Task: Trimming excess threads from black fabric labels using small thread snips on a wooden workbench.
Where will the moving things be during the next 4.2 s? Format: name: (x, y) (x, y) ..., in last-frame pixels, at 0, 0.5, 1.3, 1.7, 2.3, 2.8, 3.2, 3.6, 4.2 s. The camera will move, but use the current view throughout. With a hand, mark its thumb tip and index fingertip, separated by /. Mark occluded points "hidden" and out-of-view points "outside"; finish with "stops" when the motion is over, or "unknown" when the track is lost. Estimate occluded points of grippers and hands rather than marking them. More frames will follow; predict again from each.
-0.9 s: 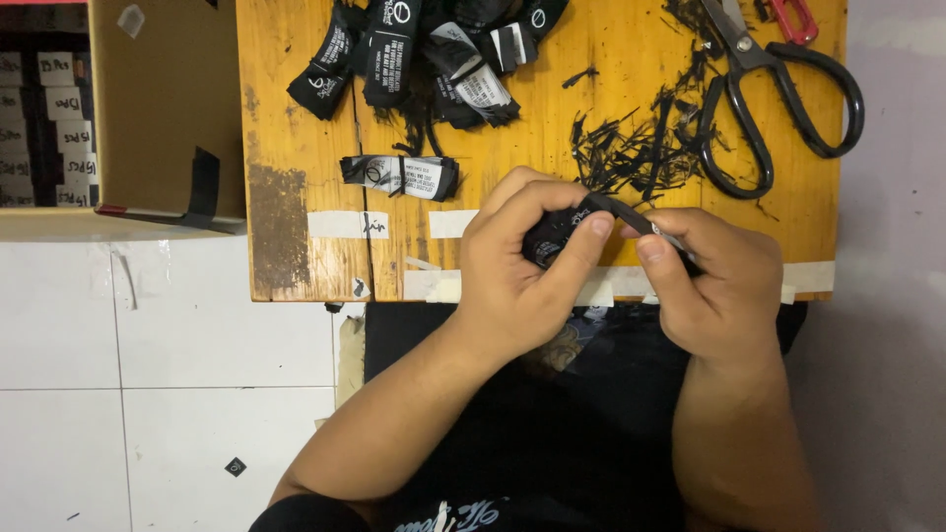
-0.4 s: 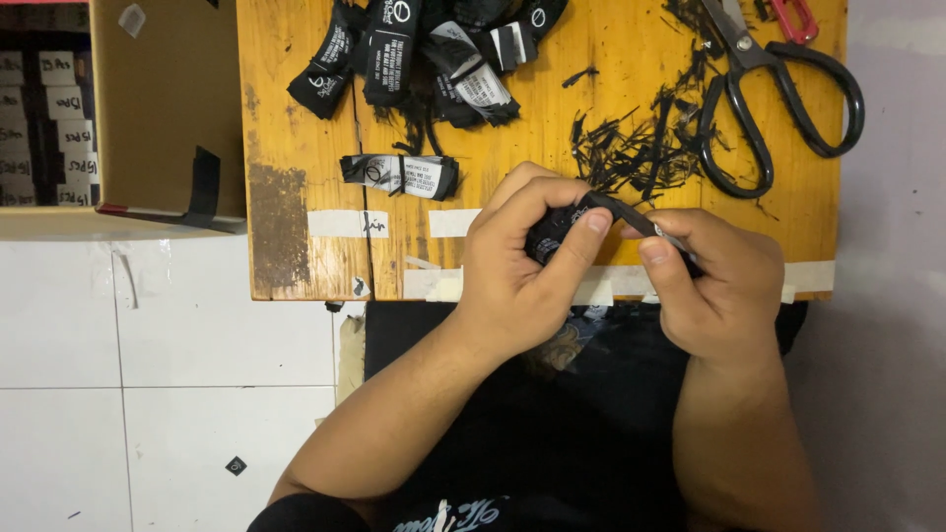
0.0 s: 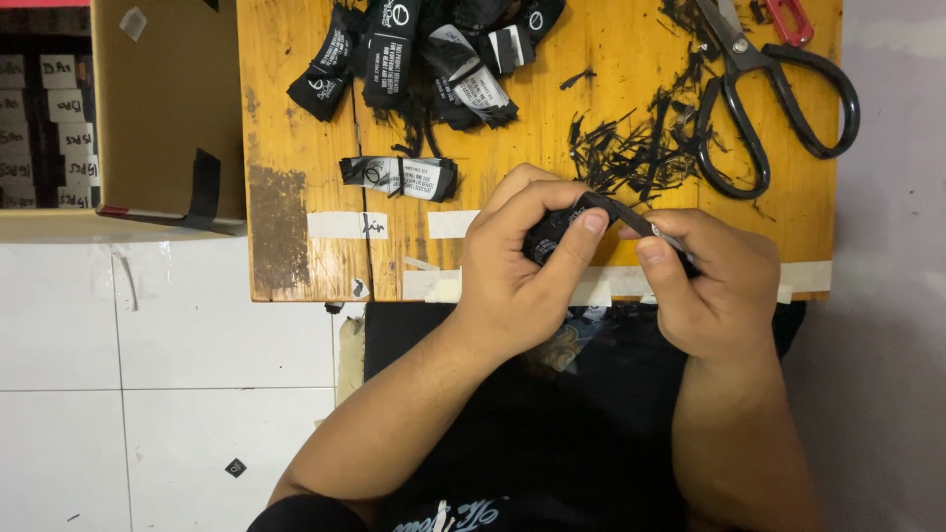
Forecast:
small black thread snips: (652, 231) (651, 230) (651, 232) (652, 233) (679, 221) (749, 172) (775, 172) (769, 177) outside
bundle of black fabric labels: (557, 232) (556, 231) (560, 232) (568, 235) (586, 233) (630, 243) (642, 357) hidden hidden
bundle of black and gray fabric labels: (399, 177) (399, 177) (399, 177) (399, 177) (399, 177) (399, 177) (399, 177) (399, 177) (533, 162)
left hand: (597, 213)/(600, 205) (596, 211)/(598, 210) (601, 214)/(605, 209) (605, 221)/(606, 211) (613, 227)/(615, 211) (623, 260)/(638, 206) (657, 374)/(681, 348) (632, 321)/(619, 324) (529, 171)/(570, 142)
right hand: (647, 236)/(630, 230) (644, 236)/(632, 228) (647, 233)/(628, 230) (644, 236)/(634, 234) (680, 223)/(656, 211) (770, 180)/(712, 178) (803, 171)/(733, 175) (792, 174)/(725, 185) (924, 231)/(880, 219)

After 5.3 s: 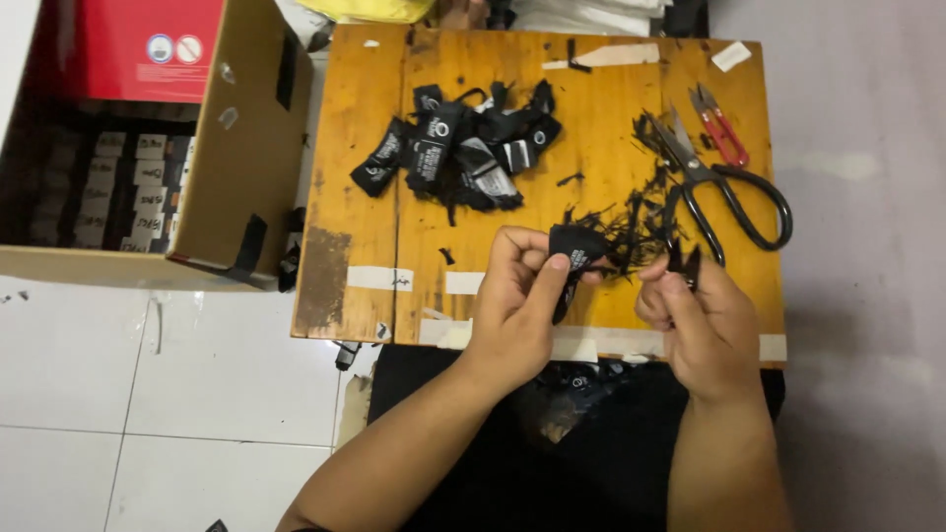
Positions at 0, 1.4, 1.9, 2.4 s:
bundle of black and gray fabric labels: (572, 266) (597, 286) (599, 289) (602, 298)
left hand: (565, 253)/(565, 247) (606, 314)/(615, 277) (599, 313)/(612, 260) (606, 322)/(629, 304)
right hand: (661, 277)/(644, 272) (650, 243)/(647, 246) (640, 248)/(640, 248) (640, 242)/(639, 247)

